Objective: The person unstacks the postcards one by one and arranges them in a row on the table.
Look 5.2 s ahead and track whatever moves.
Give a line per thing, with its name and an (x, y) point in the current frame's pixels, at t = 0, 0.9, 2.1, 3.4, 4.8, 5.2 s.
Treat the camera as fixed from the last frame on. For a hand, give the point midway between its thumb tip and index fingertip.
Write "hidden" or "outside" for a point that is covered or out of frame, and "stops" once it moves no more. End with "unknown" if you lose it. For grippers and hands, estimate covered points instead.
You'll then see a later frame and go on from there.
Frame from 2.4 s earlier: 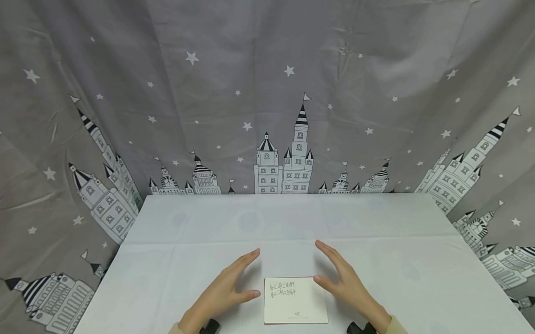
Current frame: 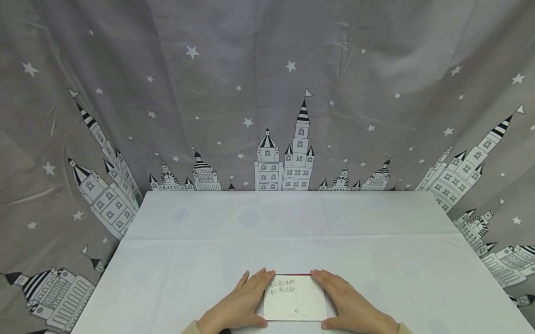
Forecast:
white postcard with handwriting: (295, 297) (295, 298) (277, 278) (248, 248) (236, 235) (234, 230)
left hand: (260, 297) (261, 299) (242, 278) (214, 248) (206, 236) (205, 231)
right hand: (306, 297) (307, 298) (290, 278) (259, 249) (246, 235) unknown

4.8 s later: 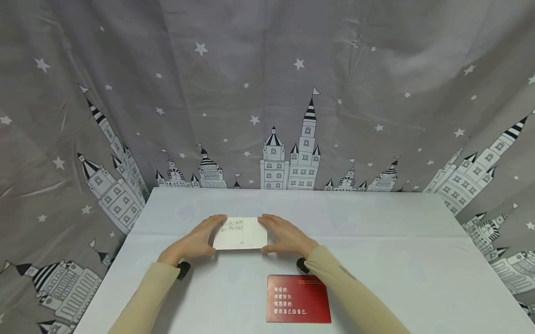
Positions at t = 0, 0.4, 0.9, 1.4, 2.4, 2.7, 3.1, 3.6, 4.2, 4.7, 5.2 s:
white postcard with handwriting: (241, 233) (239, 227) (237, 220) stops
left hand: (211, 233) (210, 229) (209, 221) (208, 220) (206, 219) (205, 219) (206, 218) (205, 218) (209, 219) (216, 220) (226, 225)

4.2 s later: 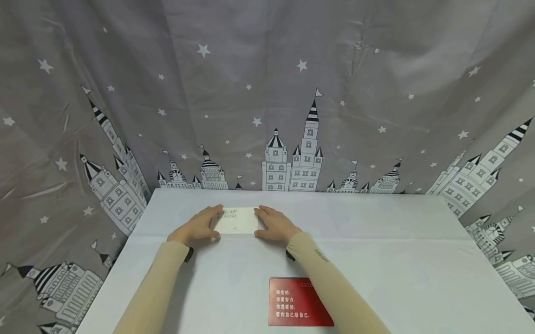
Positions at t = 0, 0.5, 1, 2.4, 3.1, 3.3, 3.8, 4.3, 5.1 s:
left hand: (211, 220) (218, 221) (228, 226) (244, 247) (255, 264) (257, 270) (264, 284) (269, 293) (268, 301)
right hand: (245, 220) (250, 221) (263, 226) (305, 243) (316, 258) (318, 263) (321, 280) (315, 294) (312, 302)

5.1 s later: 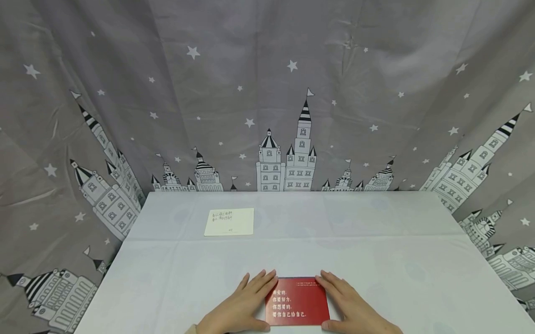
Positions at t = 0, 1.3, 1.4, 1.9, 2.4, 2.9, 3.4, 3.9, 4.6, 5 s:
red postcard with four lines of white text: (297, 301) (297, 300) (297, 300) (295, 293) (292, 283) (288, 274) (287, 264) (286, 260) (284, 245) (284, 239)
right hand: (308, 301) (308, 298) (308, 298) (305, 292) (301, 281) (299, 272) (298, 264) (296, 259) (294, 245) (294, 240)

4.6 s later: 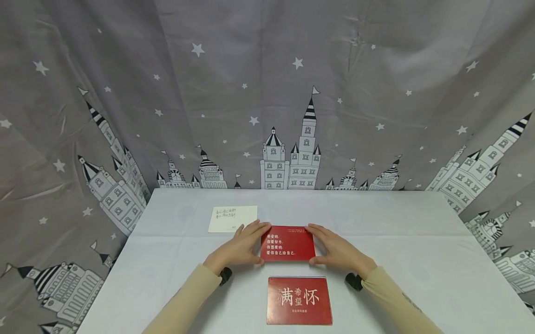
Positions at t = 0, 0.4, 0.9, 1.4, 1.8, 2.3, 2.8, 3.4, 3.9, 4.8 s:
red postcard with four lines of white text: (288, 243) (288, 238) (286, 233) (285, 229) (285, 226) (284, 223) (282, 220) stops
left hand: (257, 243) (257, 238) (256, 233) (256, 230) (256, 226) (255, 223) (254, 221) stops
right hand: (297, 244) (297, 239) (295, 234) (294, 231) (292, 227) (291, 224) unknown

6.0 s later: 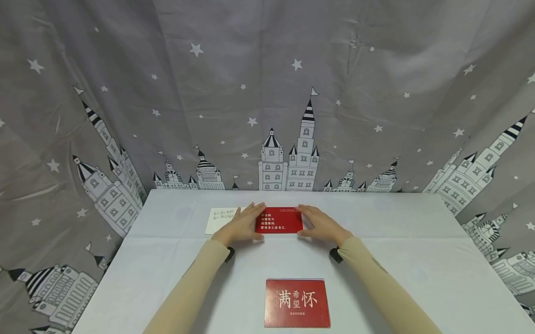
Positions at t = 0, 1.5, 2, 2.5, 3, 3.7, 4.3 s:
left hand: (255, 221) (266, 251) (268, 269) (269, 289) (269, 300) stops
right hand: (287, 220) (290, 244) (292, 261) (295, 284) (298, 302) (299, 307) (300, 307)

